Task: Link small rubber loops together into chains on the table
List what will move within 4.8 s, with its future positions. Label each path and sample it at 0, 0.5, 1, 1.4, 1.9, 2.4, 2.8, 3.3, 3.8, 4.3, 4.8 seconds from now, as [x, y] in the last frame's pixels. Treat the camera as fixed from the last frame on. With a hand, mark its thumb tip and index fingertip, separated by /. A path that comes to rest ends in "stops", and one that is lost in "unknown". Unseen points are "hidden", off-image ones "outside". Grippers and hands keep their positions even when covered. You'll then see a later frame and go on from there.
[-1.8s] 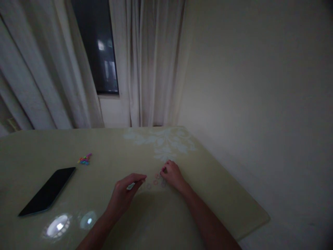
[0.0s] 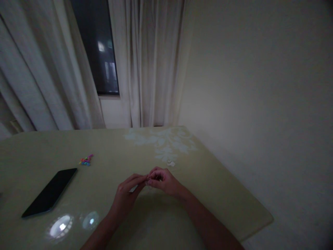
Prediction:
bunch of small rubber loops: [147, 181] [146, 181] [147, 180] [147, 180] [147, 180] [146, 181] [146, 181] [145, 181] [136, 173] stops
left hand: [146, 182]/[150, 178] [145, 181]/[148, 181] [144, 181]/[149, 179] [145, 182]/[151, 178] [144, 182]/[149, 177] [143, 182]/[147, 179] [142, 181]/[147, 179] [142, 181]/[146, 179] [133, 174]/[136, 172] stops
right hand: [147, 183]/[149, 183] [147, 183]/[149, 181] [147, 183]/[148, 182] [146, 184]/[148, 182] [146, 182]/[146, 182] [157, 171]/[157, 170] [165, 180]/[165, 180] [165, 185]/[165, 185] [164, 181]/[165, 180] [165, 175]/[164, 176] [160, 178]/[160, 178]

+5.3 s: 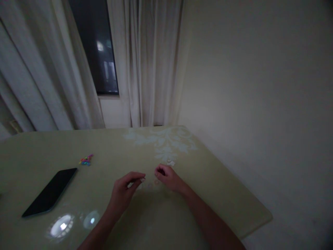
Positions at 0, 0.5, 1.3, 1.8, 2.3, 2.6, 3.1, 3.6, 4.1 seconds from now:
left hand: [141, 179]/[144, 177] [145, 182]/[147, 179] [134, 187]/[143, 186] [139, 187]/[148, 183] [148, 194]/[148, 198] [146, 191]/[148, 195] [147, 189]/[149, 193] [144, 181]/[148, 179] [147, 181]/[149, 180]
right hand: [154, 174]/[156, 176] [147, 182]/[149, 183] [159, 174]/[158, 174] [164, 174]/[164, 174] [165, 179]/[163, 179] [165, 179]/[164, 180] [161, 175]/[161, 175] [151, 177]/[153, 176] [155, 171]/[157, 171]

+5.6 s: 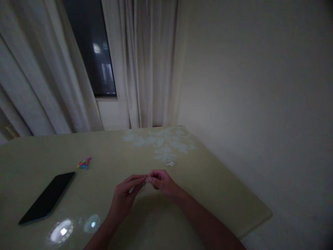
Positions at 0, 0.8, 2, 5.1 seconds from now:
bunch of small rubber loops: [147, 180] [145, 182] [145, 181] [137, 177]
left hand: [143, 182]/[147, 179] [142, 182]/[147, 180] [144, 182]/[146, 180] [76, 177]/[55, 181]
right hand: [147, 179]/[149, 183] [158, 187]/[158, 186] [159, 177]/[159, 177] [138, 177]/[136, 177]

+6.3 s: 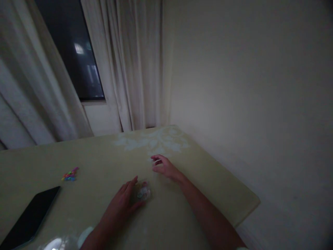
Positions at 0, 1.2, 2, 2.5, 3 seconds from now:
small clear plastic box: [143, 193] [136, 191] [139, 191] [141, 187] [173, 156]
clear lid with white sticker: [155, 162] [140, 186] [141, 187] [141, 184] [172, 153]
left hand: [140, 200]/[140, 178] [140, 194]/[138, 181] [137, 197]/[139, 183] [136, 195]/[141, 179] [132, 189]/[134, 176]
right hand: [151, 171]/[151, 160] [142, 197]/[139, 181] [146, 196]/[142, 182] [145, 195]/[142, 180] [174, 158]/[174, 152]

